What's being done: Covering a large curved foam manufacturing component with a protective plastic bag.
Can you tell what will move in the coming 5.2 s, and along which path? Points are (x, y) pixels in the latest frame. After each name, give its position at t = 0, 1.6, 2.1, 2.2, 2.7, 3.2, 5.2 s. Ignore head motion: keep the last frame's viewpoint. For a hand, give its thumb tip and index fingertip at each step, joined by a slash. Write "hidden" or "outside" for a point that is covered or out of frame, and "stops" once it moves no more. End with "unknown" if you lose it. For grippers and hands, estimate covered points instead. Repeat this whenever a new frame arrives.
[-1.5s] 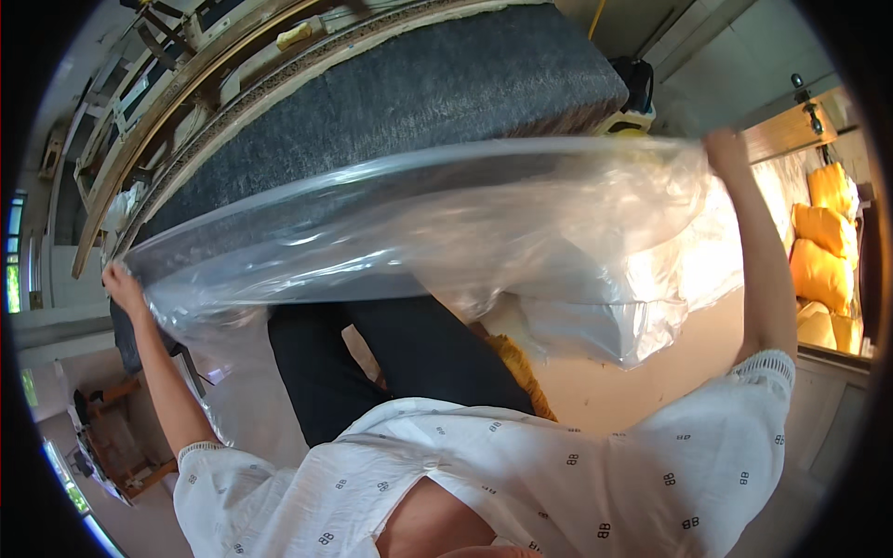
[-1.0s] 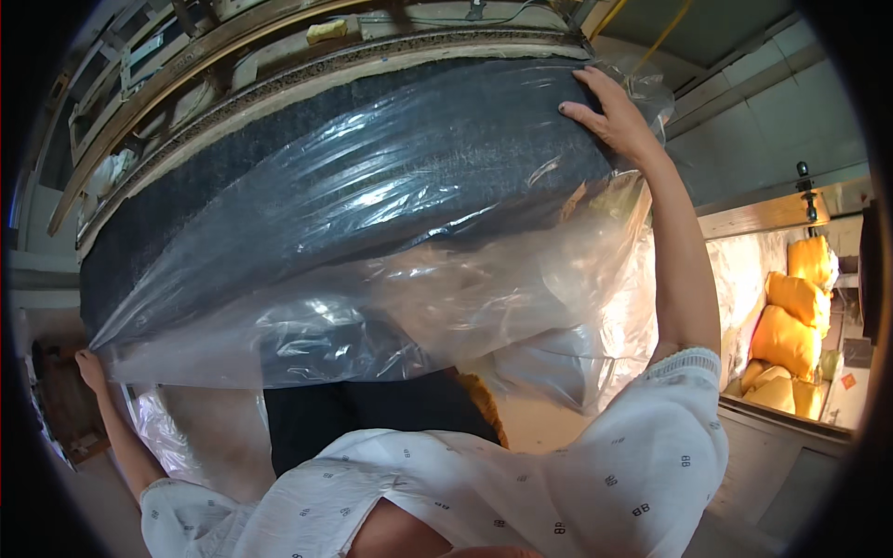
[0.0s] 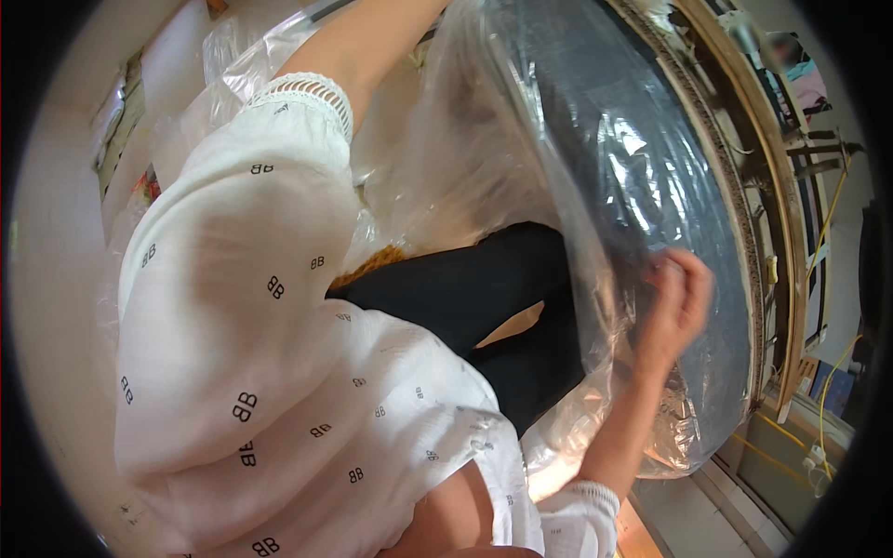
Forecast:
large clear plastic bag: (600, 251) (612, 146) (597, 157) (592, 149) (614, 353) (639, 369) (635, 297)
right hand: (669, 276)/(668, 259) (508, 4)/outside (520, 8)/(517, 18) (515, 106)/(519, 118) (663, 534)/(674, 521) (715, 526)/(717, 533) (759, 440)/(760, 436)

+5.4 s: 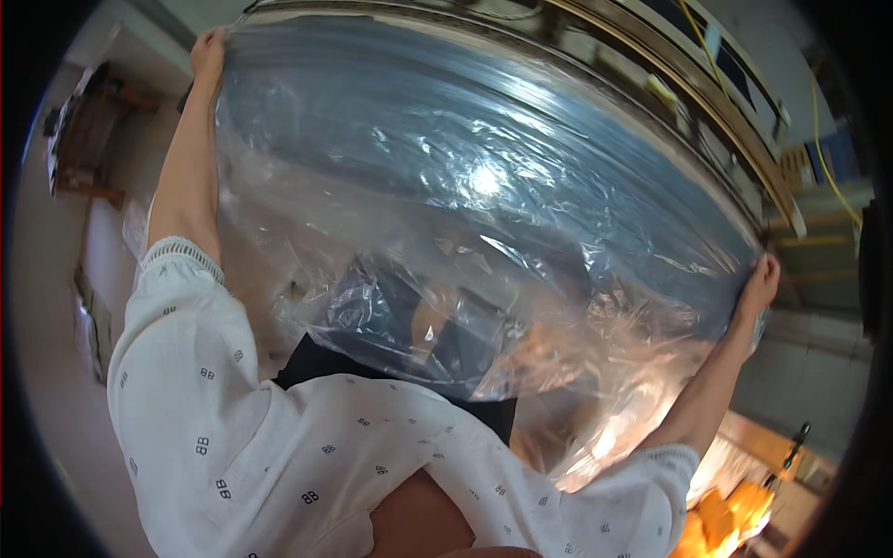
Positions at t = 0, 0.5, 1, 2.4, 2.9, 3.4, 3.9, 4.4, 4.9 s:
large clear plastic bag: (467, 230) (443, 193) (479, 202) (572, 269) (492, 240) (472, 250) (486, 240) (480, 188) (491, 184)
left hand: (210, 33)/(211, 34) (262, 7)/(263, 10) (257, 4)/(254, 11) (550, 128)/(539, 120) (232, 144)/(227, 145) (204, 227)/(206, 212) (213, 205)/(216, 202) (311, 10)/(311, 11) outside/(336, 2)
right hand: (761, 250)/(762, 248) (768, 245)/(770, 247) (770, 241)/(776, 251) (724, 280)/(743, 266) (654, 275)/(680, 241) (662, 203)/(664, 189) (683, 149)/(681, 146) (714, 173)/(714, 178) (714, 172)/(721, 186)

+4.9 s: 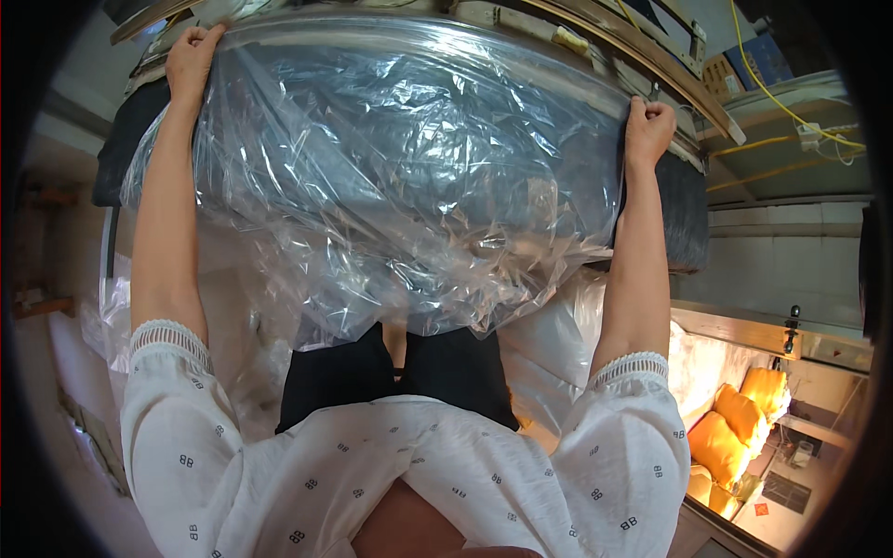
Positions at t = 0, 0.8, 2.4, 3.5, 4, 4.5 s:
large clear plastic bag: (412, 174) (383, 171) (304, 197) (309, 211) (421, 180) (432, 238)
left hand: (220, 27)/(211, 38) (149, 76)/(152, 75) (163, 313)/(157, 276) (650, 349)/(656, 323) outside (96, 153)/(90, 154)
right hand: (635, 98)/(645, 110) (614, 123)/(619, 124) (563, 246)/(592, 196) (565, 312)/(568, 294) (687, 342)/(692, 327) (706, 188)/(716, 195)

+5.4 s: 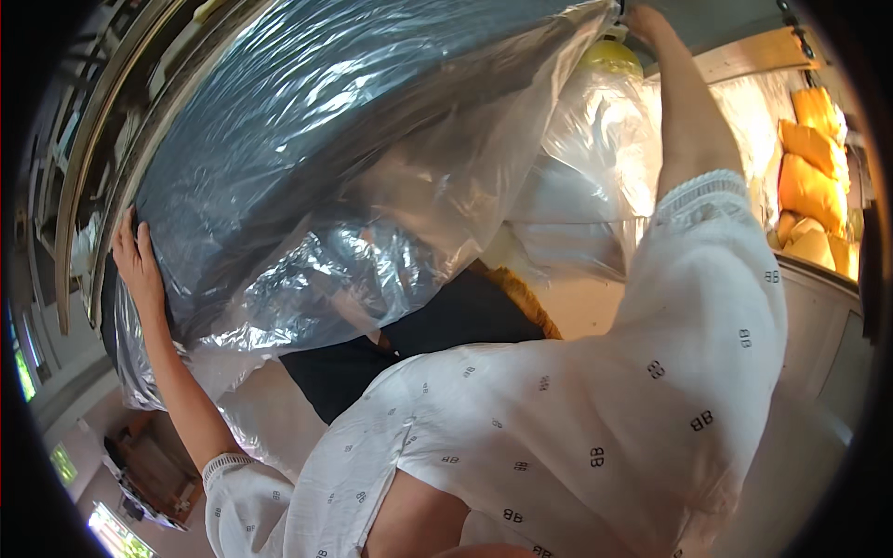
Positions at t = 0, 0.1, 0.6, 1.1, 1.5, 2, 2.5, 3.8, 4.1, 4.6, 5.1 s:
large clear plastic bag: (349, 174) (345, 175) (332, 167) (293, 139) (293, 139) (293, 139) (265, 175) (290, 148) (276, 168) (288, 160) (288, 172)
clear plastic sheet: (593, 139) (593, 139) (599, 167) (672, 237) (686, 282) (330, 511) (297, 380) (316, 355) (316, 355) (316, 355) (329, 335)
left hand: (141, 226)/(131, 205) (140, 227)/(131, 206) (133, 223)/(124, 207) (210, 142)/(198, 111) (595, 283)/(592, 278) (50, 338)/(50, 344) (214, 413)/(204, 409) (213, 366)/(188, 377) (180, 393)/(177, 392) (186, 390)/(186, 387) (186, 375)/(185, 374)
right hand: (610, 18)/(621, 15) (612, 42)/(622, 52) (600, 174)/(597, 172) (704, 208)/(703, 201) (647, 214)/(671, 181) (396, 474)/(374, 448) (260, 310)/(196, 304) (273, 300)/(207, 287) (247, 301)/(200, 279) (334, 53)/(328, 7) (336, 41)/outside

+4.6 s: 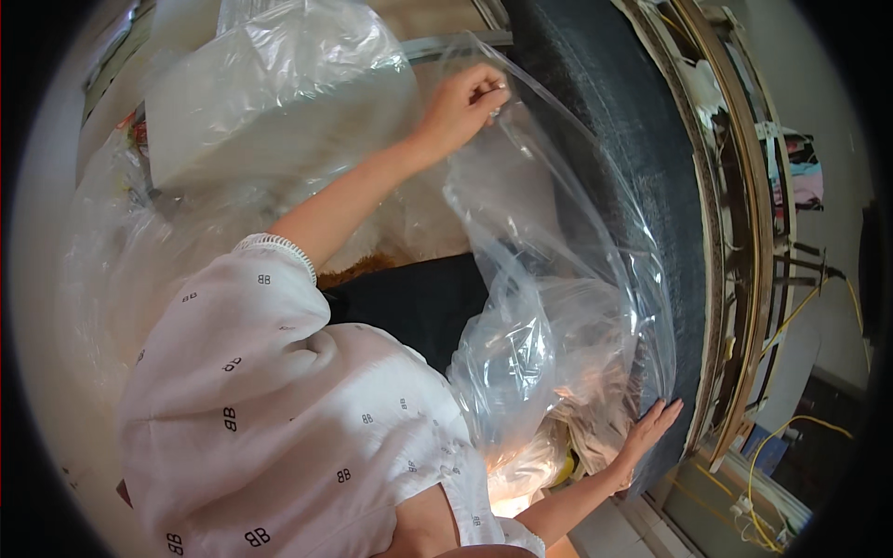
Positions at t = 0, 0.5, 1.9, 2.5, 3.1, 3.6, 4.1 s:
large clear plastic bag: (579, 237) (565, 224) (561, 280) (575, 280) (610, 268) (618, 249) (596, 262)
clear plastic sheet: (509, 356) (503, 339) (447, 331) (501, 345) (516, 305) (537, 288) (518, 364)
left hand: (508, 94)/(506, 90) (470, 43)/(467, 39) outside outside (616, 5)/(610, 3) (618, 6)/(612, 5) (614, 4)/outside
right hand: (662, 404)/(681, 399) (665, 402)/(684, 398) (651, 455)/(662, 461) (664, 459)/(674, 456) (694, 281)/(695, 274) (686, 192)/(675, 192) (581, 487)/(582, 484)

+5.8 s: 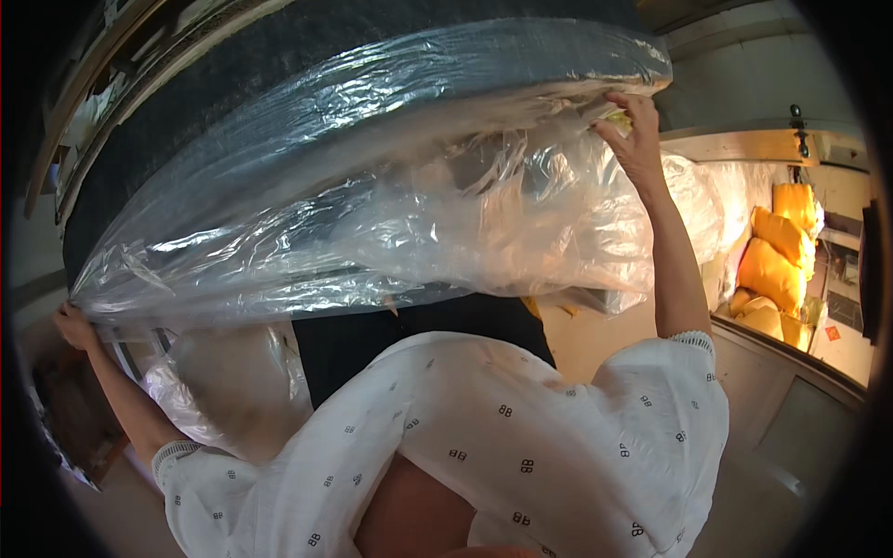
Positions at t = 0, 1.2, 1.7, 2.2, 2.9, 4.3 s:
large clear plastic bag: (370, 119) (329, 166) (308, 108) (309, 80) (274, 78) (409, 103)
clear plastic sheet: (419, 230) (390, 244) (345, 206) (344, 179) (327, 160) (444, 232)
left hand: (66, 296)/(62, 301) (75, 389)/(74, 382) (61, 218)/(63, 212) (64, 190)/(65, 192) (63, 202)/(66, 204) (159, 121)/(152, 121)
right hand: (600, 117)/(614, 99) (593, 20)/(589, 13) outside outside outside (635, 121)/(630, 113)

